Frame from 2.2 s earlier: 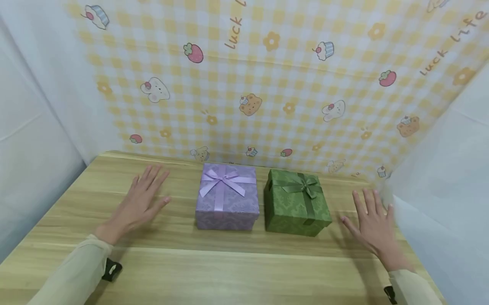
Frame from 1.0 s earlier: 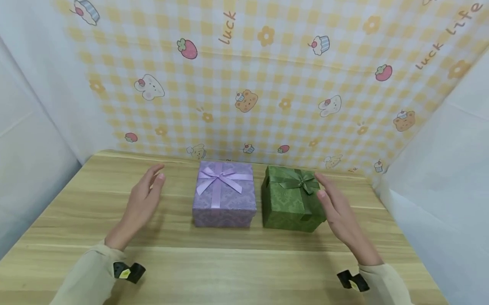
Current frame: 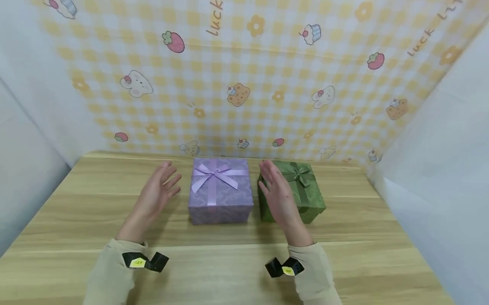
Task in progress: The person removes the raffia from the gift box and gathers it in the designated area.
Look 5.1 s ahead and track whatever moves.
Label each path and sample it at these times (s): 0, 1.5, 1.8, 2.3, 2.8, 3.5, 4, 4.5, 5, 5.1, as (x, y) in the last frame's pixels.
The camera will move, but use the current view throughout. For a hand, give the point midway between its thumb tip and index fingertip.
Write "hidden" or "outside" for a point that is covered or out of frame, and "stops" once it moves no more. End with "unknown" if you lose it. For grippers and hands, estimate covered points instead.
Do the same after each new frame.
left hand: (163, 161) (189, 178) (188, 177) (188, 180) (186, 181) (182, 179) (184, 180) (186, 177) stops
right hand: (266, 163) (250, 175) (250, 176) (250, 177) (253, 176) (256, 174) stops

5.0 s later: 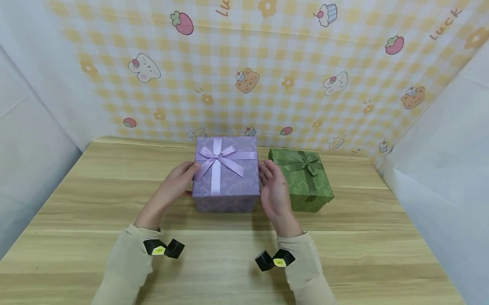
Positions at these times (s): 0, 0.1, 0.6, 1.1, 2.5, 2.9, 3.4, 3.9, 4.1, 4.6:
purple gift box lid with ribbon bow: (226, 167) (226, 167) (224, 162) (221, 158) (226, 139) (201, 146) (156, 134) (142, 137) (146, 143) (154, 156)
left hand: (195, 164) (195, 163) (193, 160) (188, 158) (180, 135) (157, 142) (105, 136) (95, 140) (101, 144) (117, 157)
right hand: (265, 162) (265, 161) (263, 160) (254, 163) (267, 147) (240, 157) (247, 158) (255, 156) stops

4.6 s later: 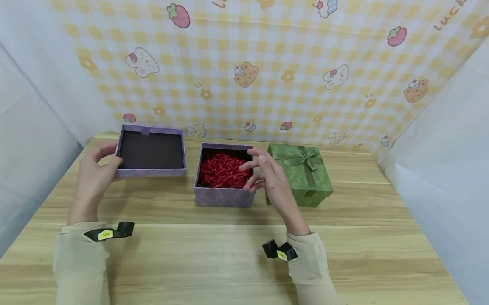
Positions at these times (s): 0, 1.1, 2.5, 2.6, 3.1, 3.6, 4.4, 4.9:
purple gift box lid with ribbon bow: (151, 151) (161, 170) (161, 175) stops
left hand: (116, 152) (125, 166) (138, 158) (150, 157) (195, 164) (208, 169) stops
right hand: (250, 152) (245, 155) (242, 158) (243, 158) (240, 160) (240, 160) (238, 162) (223, 155)

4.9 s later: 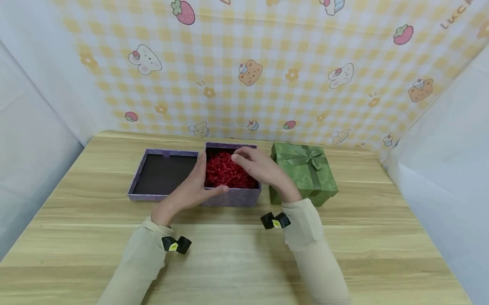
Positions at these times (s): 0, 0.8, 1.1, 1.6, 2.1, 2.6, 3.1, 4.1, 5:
bunch of red raffia: (229, 172) (229, 172) (229, 172) (227, 177) (227, 178) (222, 177) (217, 175) (217, 177) (225, 169)
right hand: (228, 154) (221, 151) (218, 155) (210, 159) (209, 166) (205, 179) (205, 185) (212, 189) (212, 171)

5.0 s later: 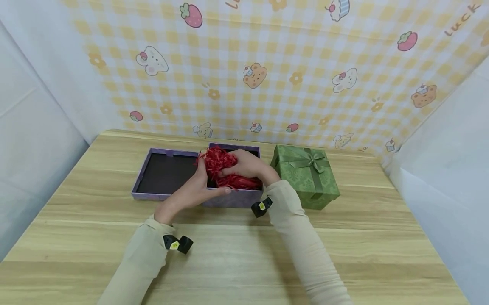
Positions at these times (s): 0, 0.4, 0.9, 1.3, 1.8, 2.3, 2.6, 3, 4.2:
bunch of red raffia: (229, 169) (232, 166) (236, 159) (243, 156) (260, 163) (258, 190) (252, 203) (238, 215) (228, 227)
right hand: (216, 171) (218, 161) (224, 150) (235, 149) (252, 157) (252, 190) (244, 201) (228, 211) (215, 220)

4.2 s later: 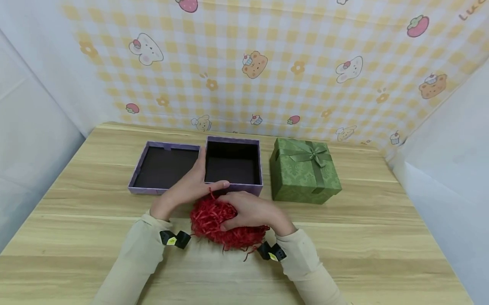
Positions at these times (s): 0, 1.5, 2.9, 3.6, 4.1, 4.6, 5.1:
left hand: (212, 162) (213, 161) (206, 157) (273, 150) (288, 148) (285, 154) (286, 156)
right hand: (213, 216) (224, 225) (315, 177) (341, 169) (335, 168) stops

